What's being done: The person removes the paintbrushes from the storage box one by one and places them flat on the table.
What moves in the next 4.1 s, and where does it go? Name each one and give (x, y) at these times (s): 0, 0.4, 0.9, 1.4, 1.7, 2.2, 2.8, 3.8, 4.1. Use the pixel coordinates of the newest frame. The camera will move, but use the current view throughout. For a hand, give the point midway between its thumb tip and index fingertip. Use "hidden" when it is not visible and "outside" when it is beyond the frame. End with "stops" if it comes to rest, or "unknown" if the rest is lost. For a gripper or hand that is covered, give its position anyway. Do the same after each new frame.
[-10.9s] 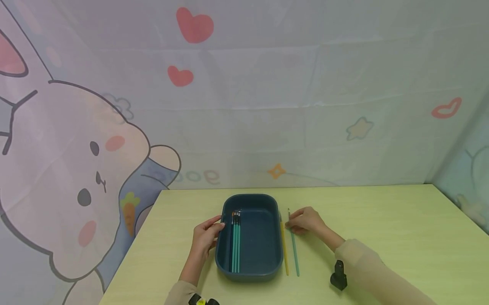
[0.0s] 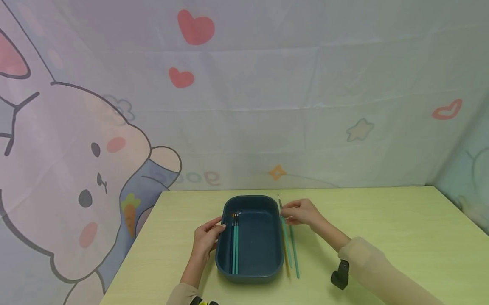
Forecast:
teal paintbrush: (286, 236) (290, 239) (295, 241) (297, 243) stops
right hand: (279, 207) (284, 210) (288, 214) (290, 217) stops

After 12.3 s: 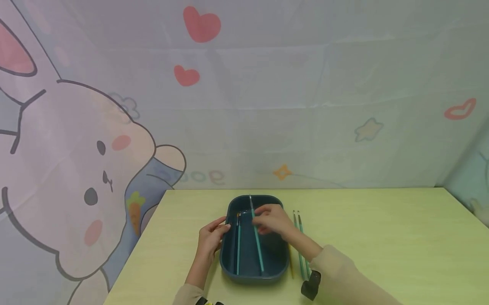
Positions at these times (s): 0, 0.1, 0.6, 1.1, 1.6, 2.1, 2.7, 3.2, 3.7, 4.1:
teal paintbrush: (257, 236) (258, 235) (268, 234) (275, 236) (282, 236) (291, 238) (301, 241) (305, 243) (309, 244) (309, 245)
right hand: (251, 214) (252, 213) (261, 213) (268, 214) (275, 214) (283, 215) (292, 219) (297, 221) (300, 223) (301, 224)

